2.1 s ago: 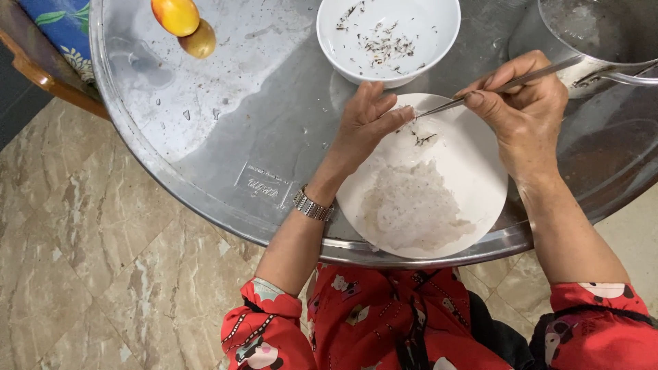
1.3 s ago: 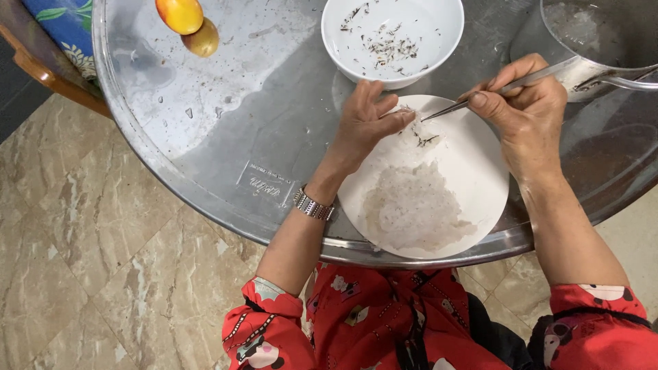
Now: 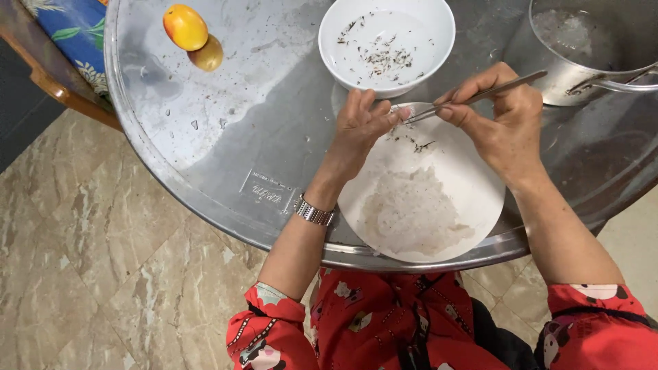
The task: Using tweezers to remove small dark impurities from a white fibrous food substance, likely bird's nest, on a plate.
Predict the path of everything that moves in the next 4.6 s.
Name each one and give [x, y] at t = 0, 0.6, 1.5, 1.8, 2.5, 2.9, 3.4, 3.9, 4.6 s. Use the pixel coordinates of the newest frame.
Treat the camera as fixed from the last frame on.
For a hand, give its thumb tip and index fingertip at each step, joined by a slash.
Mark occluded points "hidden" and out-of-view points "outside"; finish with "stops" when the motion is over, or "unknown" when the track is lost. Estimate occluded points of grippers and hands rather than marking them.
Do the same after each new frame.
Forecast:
metal tweezers: [475, 97] [480, 91] [484, 91] [488, 100] [487, 95] [492, 99] [484, 102] [489, 91] [493, 92]
left hand: [402, 116]/[383, 96] [401, 118]/[382, 105] [403, 124]/[386, 91] [399, 117]/[384, 87] [402, 123]/[384, 85] [403, 121]/[381, 104] [404, 122]/[386, 101] [410, 128]/[387, 109] [411, 128]/[390, 108]
right hand: [435, 106]/[456, 99] [441, 96]/[467, 91] [445, 95]/[471, 90] [450, 106]/[476, 96] [448, 99]/[475, 93] [454, 102]/[483, 95] [445, 103]/[470, 99] [460, 92]/[487, 86] [463, 94]/[490, 87]

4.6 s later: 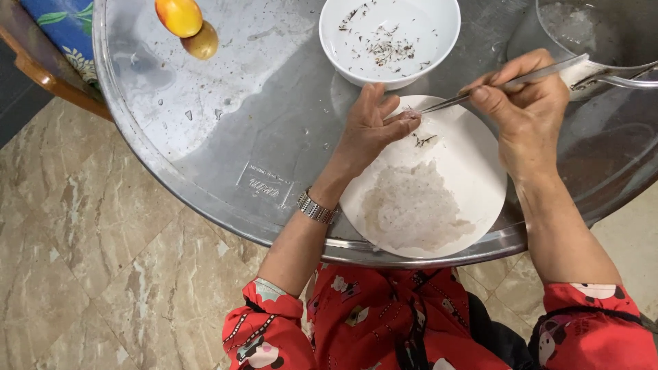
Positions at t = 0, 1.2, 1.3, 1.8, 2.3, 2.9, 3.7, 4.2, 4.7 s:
metal tweezers: [502, 85] [496, 91] [498, 92] [495, 93] [502, 89] [504, 86] [509, 34] [503, 45] [483, 61]
left hand: [416, 121]/[394, 100] [413, 124]/[396, 87] [414, 122]/[394, 100] [413, 123]/[395, 97] [414, 121]/[393, 90] [418, 120]/[397, 90] [414, 117]/[382, 111] [410, 113]/[400, 97] [410, 113]/[392, 125]
right hand: [471, 87]/[499, 80] [458, 94]/[486, 89] [460, 94]/[489, 88] [456, 96]/[485, 90] [468, 90]/[496, 83] [476, 84]/[501, 80] [477, 37]/[500, 27] [468, 53]/[493, 41] [454, 67]/[474, 59]

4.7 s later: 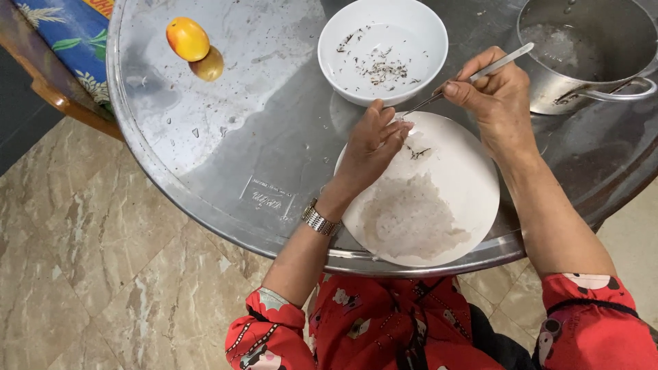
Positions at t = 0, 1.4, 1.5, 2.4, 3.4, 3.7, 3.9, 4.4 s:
metal tweezers: [469, 80] [462, 93] [456, 96] [464, 87] [486, 91] [499, 80] [494, 80] [463, 98]
small piece of bird's nest: [404, 124] [389, 127] [389, 129] [401, 124] [392, 121] stops
left hand: [404, 128]/[387, 139] [393, 115]/[346, 117] [393, 116]/[344, 116] [400, 127]/[364, 123] [391, 121]/[364, 114] [392, 123]/[374, 94] [391, 123]/[373, 97] [395, 121]/[378, 113]
right hand: [442, 86]/[460, 78] [436, 104]/[454, 90] [430, 106]/[447, 93] [440, 88]/[459, 84] [450, 97]/[476, 87] [460, 85]/[485, 75] [454, 87]/[478, 77] [425, 113]/[443, 102]

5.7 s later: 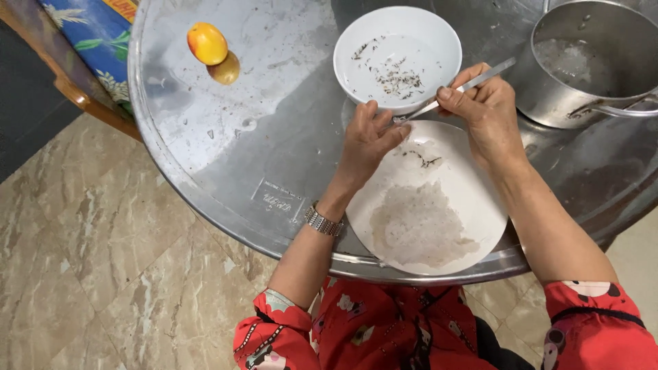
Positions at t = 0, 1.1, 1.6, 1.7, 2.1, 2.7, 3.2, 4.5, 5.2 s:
metal tweezers: [458, 90] [478, 39] [468, 100] [469, 97] [466, 98] [479, 91] [476, 91] [480, 91] [476, 93]
left hand: [407, 126]/[381, 122] [396, 119]/[371, 108] [393, 118]/[358, 111] [395, 116]/[361, 112] [394, 117]/[362, 114] [402, 126]/[369, 120] stops
right hand: [437, 89]/[452, 95] [447, 47]/[463, 37] [437, 106]/[457, 101] [439, 104]/[457, 99] [435, 105]/[457, 97] [451, 93]/[469, 91] [451, 90]/[471, 86] [455, 91]/[479, 83] [447, 95]/[471, 86]

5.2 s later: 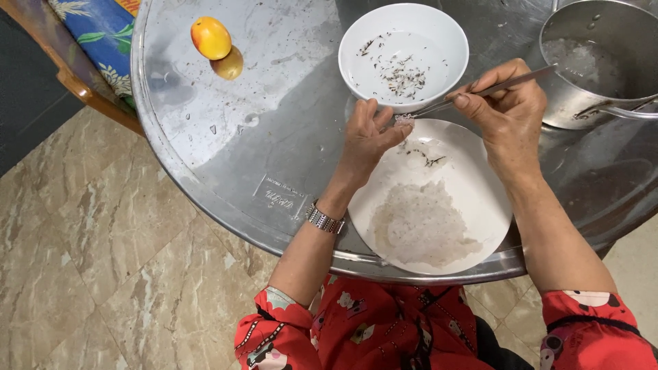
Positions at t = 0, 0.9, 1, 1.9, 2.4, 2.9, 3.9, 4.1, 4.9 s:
metal tweezers: [483, 92] [503, 63] [491, 48] [473, 84] [484, 78] [511, 123] [509, 175] [513, 170] [518, 159]
small piece of bird's nest: [404, 120] [405, 121] [405, 121] [404, 121] [412, 119] [437, 174] hidden hidden hidden
left hand: [408, 126]/[379, 119] [407, 126]/[380, 119] [409, 124]/[384, 116] [387, 100]/[384, 103] [378, 99]/[373, 110] [427, 165]/[434, 153] [438, 203]/[417, 190] [439, 207]/[432, 178] [432, 197]/[422, 163]
right hand: [454, 93]/[479, 85] [473, 60]/[500, 58] [459, 51]/[479, 44] [444, 100]/[461, 86] [461, 81]/[480, 73] [484, 127]/[508, 117] [473, 186]/[486, 178] [478, 180]/[495, 174] [493, 162]/[509, 157]

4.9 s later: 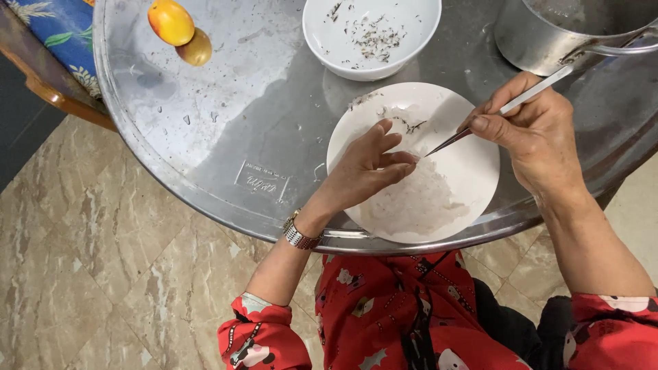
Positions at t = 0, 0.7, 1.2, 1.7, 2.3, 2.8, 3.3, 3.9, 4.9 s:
metal tweezers: [498, 113] [487, 116] [489, 118] [514, 25] outside [459, 78] [461, 68] [469, 57] [477, 59]
left hand: [411, 164]/[400, 130] [402, 168]/[369, 147] [405, 163]/[378, 147] [407, 161]/[390, 124] [375, 129]/[362, 98] [364, 128]/[347, 107] [406, 120]/[381, 116] [400, 109]/[380, 109] [428, 97]/[428, 112]
right hand: [472, 120]/[488, 112] [459, 127]/[479, 119] [464, 128]/[484, 118] [463, 37]/[488, 32] outside [436, 98]/[448, 86] [431, 88]/[449, 80] [446, 69]/[465, 56] [457, 67]/[473, 55]

